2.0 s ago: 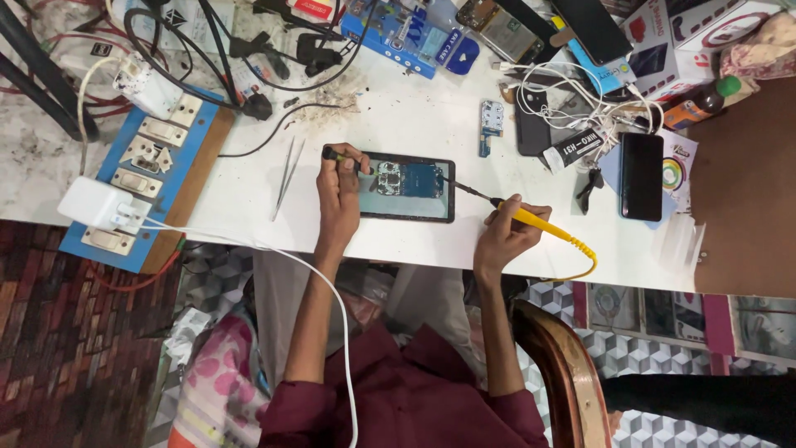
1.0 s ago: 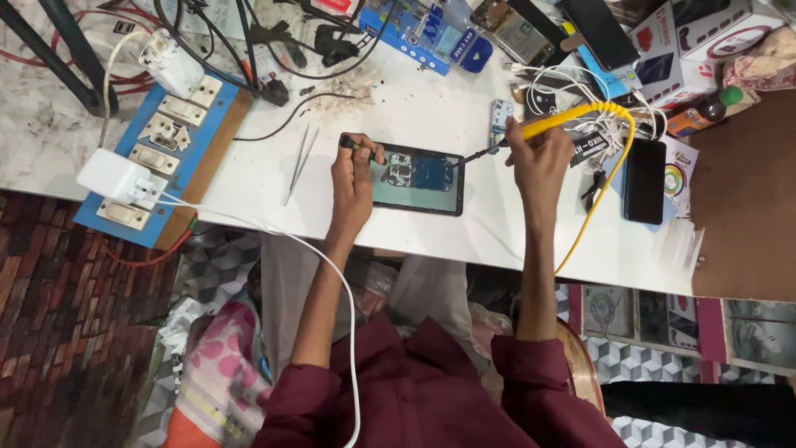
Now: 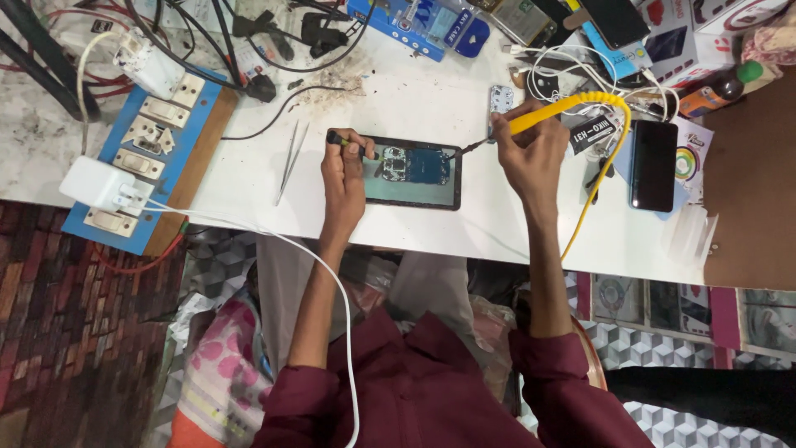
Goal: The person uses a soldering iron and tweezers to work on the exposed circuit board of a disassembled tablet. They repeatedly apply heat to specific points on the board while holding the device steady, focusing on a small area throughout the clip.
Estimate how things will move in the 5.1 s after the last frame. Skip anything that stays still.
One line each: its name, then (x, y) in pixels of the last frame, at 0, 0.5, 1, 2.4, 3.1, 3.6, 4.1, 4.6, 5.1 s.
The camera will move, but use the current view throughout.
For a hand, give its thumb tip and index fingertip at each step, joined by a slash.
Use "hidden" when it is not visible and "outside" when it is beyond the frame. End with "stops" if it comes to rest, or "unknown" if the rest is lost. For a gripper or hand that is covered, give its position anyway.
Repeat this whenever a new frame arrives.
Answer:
yellow soldering iron: (525, 122) (514, 123) (544, 180) (499, 195) (496, 195) (496, 196) (496, 195) (497, 195) (490, 200)
right hand: (496, 114)/(504, 121) (491, 108)/(501, 131) (551, 162)/(542, 184) (489, 178)/(487, 190) (489, 179)/(484, 191) (490, 179)/(485, 192) (491, 178)/(486, 192) (490, 179)/(486, 191) (476, 182)/(477, 193)

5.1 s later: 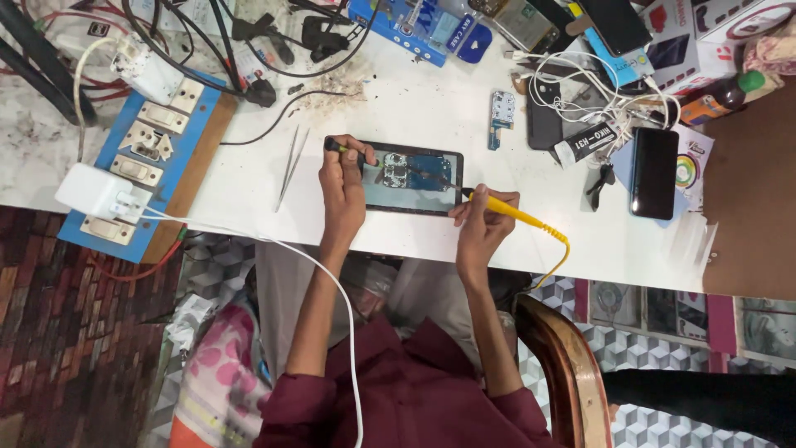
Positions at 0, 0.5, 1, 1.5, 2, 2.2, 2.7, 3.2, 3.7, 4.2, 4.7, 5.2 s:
yellow soldering iron: (495, 204) (493, 204) (505, 201) (499, 199) (496, 197) (494, 170) (500, 149) (531, 202) (534, 209) (537, 210) (533, 213) (531, 212)
black and green screwdriver: (342, 149) (340, 150) (343, 147) (342, 148) (344, 148) (344, 148) (347, 139) (357, 145) (655, 435) outside (342, 175) (354, 180)
left hand: (352, 146)/(362, 149) (348, 146)/(360, 152) (353, 147)/(362, 151) (351, 147)/(359, 152) (354, 146)/(363, 151) (353, 144)/(364, 148) (354, 138)/(364, 147) (364, 143)/(376, 149) (543, 396)/(567, 395) outside (348, 172)/(307, 129) (359, 178)/(351, 145)
right hand: (481, 187)/(482, 197) (490, 188)/(486, 203) (499, 183)/(492, 198) (487, 180)/(487, 195) (483, 176)/(486, 198) (478, 154)/(482, 180) (482, 135)/(485, 157) (529, 182)/(522, 193) (532, 190)/(524, 203) (536, 192)/(525, 205) (531, 194)/(520, 204) (528, 192)/(520, 203)

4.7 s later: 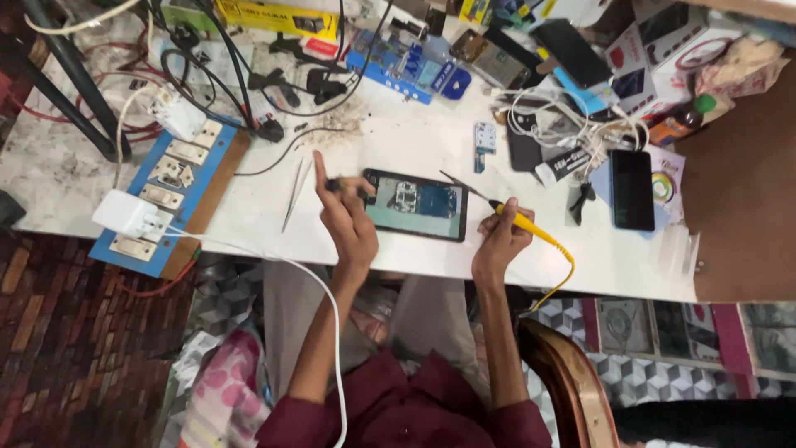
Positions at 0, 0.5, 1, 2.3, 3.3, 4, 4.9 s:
yellow soldering iron: (517, 219) (516, 219) (513, 217) (503, 218) stops
black and green screwdriver: (346, 188) (356, 195) (368, 169) (371, 181) stops
left hand: (350, 185)/(316, 151) (360, 193)/(353, 167) (369, 166)/(364, 142) (375, 178)/(375, 158) stops
right hand: (514, 202)/(506, 213) (512, 201)/(506, 213) (508, 200)/(503, 212) (490, 200)/(493, 213) (484, 200)/(490, 216) (487, 199)/(494, 214) (489, 205)/(497, 218)

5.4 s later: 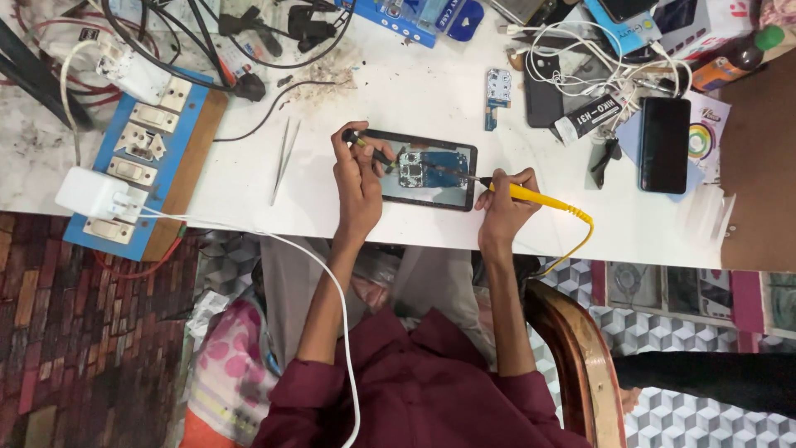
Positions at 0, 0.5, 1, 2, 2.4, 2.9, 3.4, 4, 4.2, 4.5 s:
right hand: (500, 171)/(509, 188) (502, 170)/(510, 186) (499, 170)/(508, 186) (508, 171)/(510, 167) (500, 164)/(505, 184) (497, 163)/(503, 181) (496, 162)/(501, 182) (492, 162)/(497, 180) (492, 162)/(498, 181) (496, 164)/(503, 184)

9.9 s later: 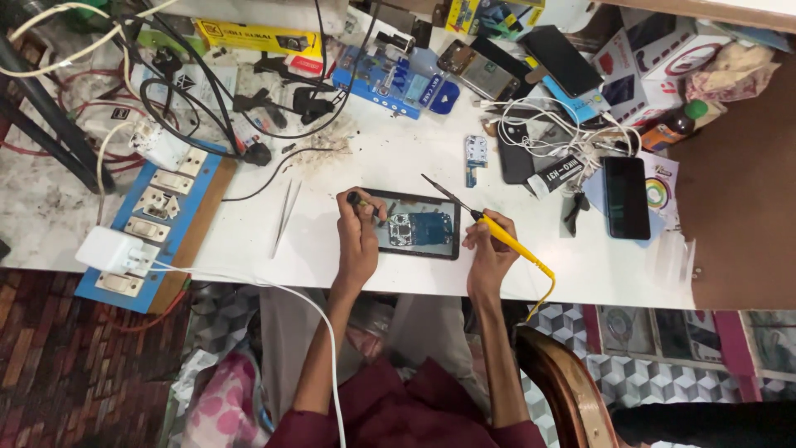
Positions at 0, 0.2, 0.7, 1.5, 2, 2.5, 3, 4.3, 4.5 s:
yellow soldering iron: (495, 229) (514, 235) (516, 231) (500, 233) stops
right hand: (483, 221)/(484, 213) (511, 225)/(499, 221) (505, 213)/(501, 229) (486, 218)/(489, 229) stops

